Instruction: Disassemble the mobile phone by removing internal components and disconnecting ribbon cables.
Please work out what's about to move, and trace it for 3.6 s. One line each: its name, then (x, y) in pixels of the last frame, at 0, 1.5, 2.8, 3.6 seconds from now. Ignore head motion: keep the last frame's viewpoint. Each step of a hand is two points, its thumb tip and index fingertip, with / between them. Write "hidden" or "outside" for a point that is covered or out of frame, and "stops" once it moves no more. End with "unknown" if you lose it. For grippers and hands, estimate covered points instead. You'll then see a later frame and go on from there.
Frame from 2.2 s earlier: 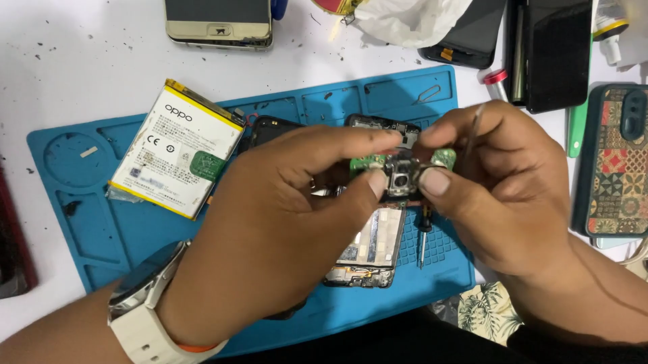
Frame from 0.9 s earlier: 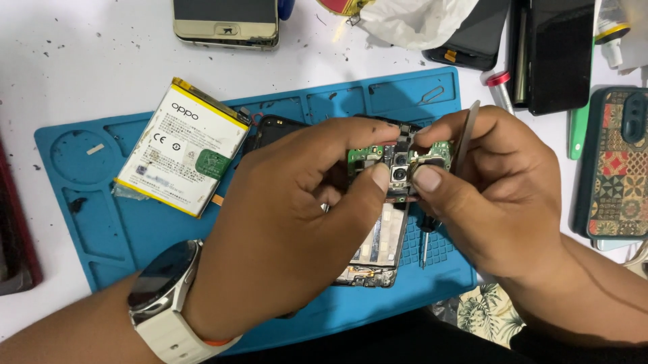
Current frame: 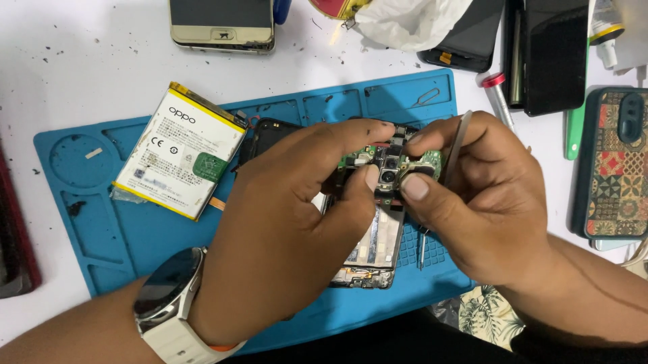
green phone motherboard with cameras: (390, 169) (390, 171) (309, 179) (299, 186)
metal tweezers: (456, 147) (448, 153) (513, 72) (454, 44)
left hand: (371, 177)/(386, 129) (376, 170)/(385, 134) (311, 166)/(306, 137) (293, 149)/(265, 153)
right hand: (411, 178)/(420, 150) (409, 181)/(422, 153) (475, 80)/(494, 68) (428, 56)/outside

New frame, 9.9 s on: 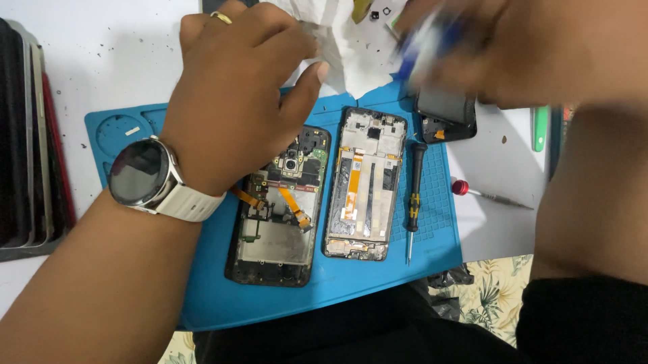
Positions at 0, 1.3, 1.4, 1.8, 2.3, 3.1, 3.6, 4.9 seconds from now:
metal tweezers: hidden hidden hidden (379, 52) (418, 152) (389, 160) (380, 165) (482, 68)
blue and white PRO parts packet: hidden (362, 181) (362, 181) (362, 181) (362, 181) (360, 170) (357, 174) (347, 121)
blue parts packet with white label: hidden (341, 146) (341, 146) (341, 146) (345, 144) (336, 134) (337, 135) (296, 133)
crumpled white tissue: (349, 51) (310, 27) (312, 25) (336, 52) (345, 45) stops
left hand: (316, 70)/(312, 59) (300, 69)/(301, 50) (299, 67)/(298, 51) (315, 80)/(311, 55) (340, 184)/(346, 113) (341, 178)/(328, 130) (344, 156)/(340, 129) (345, 123)/(350, 56)

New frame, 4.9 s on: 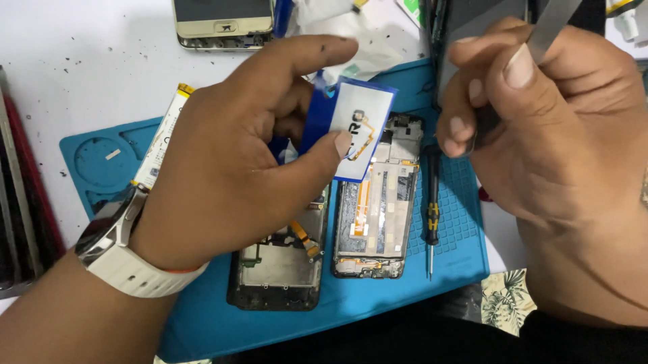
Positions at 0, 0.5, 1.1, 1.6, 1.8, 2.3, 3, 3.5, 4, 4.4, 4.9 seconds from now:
metal tweezers: (526, 56) (478, 76) (479, 88) (520, 72) (512, 80) (494, 96) (485, 182) (494, 163) (537, 134) (537, 130) (467, 126)
blue and white PRO parts packet: (349, 129) (338, 156) (360, 168) (349, 163) (352, 159) (352, 175) (352, 182) (362, 180) (378, 175) stops
small orange flex cable: (362, 136) (347, 159) (374, 170) (363, 163) (364, 159) (364, 165) hidden hidden (394, 173) (388, 163) hidden
left hand: (346, 135)/(348, 50) (334, 150)/(368, 55) (364, 150)/(356, 148) (349, 146)/(343, 145) (351, 135)/(324, 161) (344, 136)/(354, 132) (349, 145)/(357, 145) (358, 144)/(366, 133) (367, 150)/(380, 102) (352, 134)/(365, 85) (368, 155)/(372, 131)
right hand: (508, 62)/(459, 53) (447, 97)/(421, 60) (433, 125)/(418, 103) (520, 71)/(489, 66) (445, 120)/(472, 66) (429, 135)/(450, 60) (412, 179)/(428, 159) (407, 151)/(442, 137) (436, 134)/(488, 116) (471, 119)/(501, 115) (399, 138)/(402, 125)

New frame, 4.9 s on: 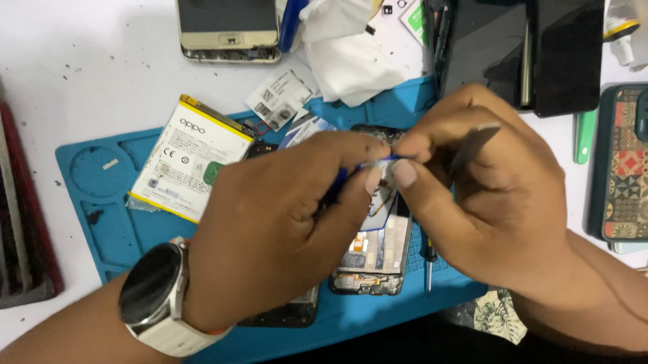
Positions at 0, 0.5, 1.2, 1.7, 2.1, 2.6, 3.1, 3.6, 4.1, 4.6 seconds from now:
metal tweezers: (469, 150) (417, 175) (447, 133) (428, 135) (435, 125) (449, 122) (478, 117) (500, 122) (485, 92) (445, 115)
blue and white PRO parts packet: (375, 194) (376, 193) (372, 183) (377, 188) (376, 190) (377, 186) (385, 181) (386, 179) (375, 163) (373, 180)
small orange flex cable: hidden hidden (386, 183) hidden hidden hidden hidden hidden (395, 146) (383, 166)
left hand: (371, 177)/(376, 152) (364, 195)/(375, 191) (364, 165)/(367, 144) (359, 160)/(348, 156) (350, 148)/(345, 162) (346, 140)/(345, 154) (342, 143)/(345, 161) (339, 143)/(343, 156) (334, 133)/(336, 141) (348, 154)/(337, 138)
right hand: (401, 159)/(405, 147) (406, 166)/(401, 170) (403, 153)/(414, 162) (385, 170)/(390, 172) (393, 164)/(395, 165) (399, 157)/(405, 156) (415, 147)/(423, 141) (427, 151)/(436, 140) (429, 141)/(419, 121) (403, 161)/(394, 136)

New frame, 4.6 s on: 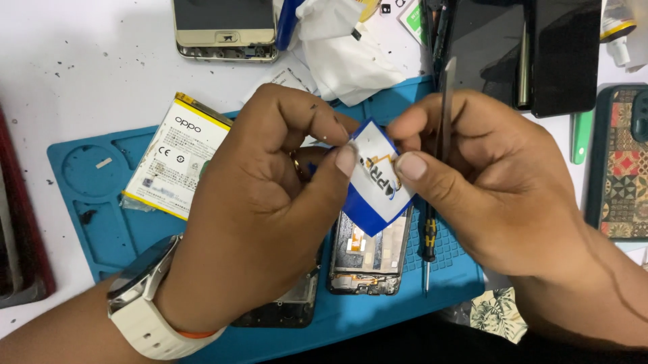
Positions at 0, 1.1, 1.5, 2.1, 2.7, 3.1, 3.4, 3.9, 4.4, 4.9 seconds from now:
metal tweezers: (446, 113) (439, 126) (438, 131) (441, 126) (437, 136) (432, 141) (427, 148) (431, 142) (554, 42) (448, 121)
blue and white PRO parts packet: (373, 179) (383, 180) (387, 186) (395, 191) (393, 197) (387, 194) (386, 197) (377, 193) (461, 80) (458, 41)
small orange flex cable: (383, 165) (390, 176) (393, 176) (399, 177) (398, 180) (395, 181) (389, 183) (374, 184) (362, 165) hidden
left hand: (348, 153)/(337, 137) (364, 166)/(361, 154) (363, 173)/(362, 162) (368, 178)/(367, 161) (367, 174)/(365, 164) (360, 172)/(345, 163) (361, 180)/(358, 152) (351, 177)/(349, 135) (339, 155)/(331, 123) (349, 156)/(367, 138)
right hand: (402, 160)/(393, 135) (403, 168)/(396, 162) (415, 158)/(399, 157) (411, 160)/(394, 157) (408, 161)/(394, 173) (405, 164)/(390, 172) (401, 170)/(384, 164) (391, 175)/(401, 159) (510, 64)/(519, 51) (406, 159)/(392, 142)

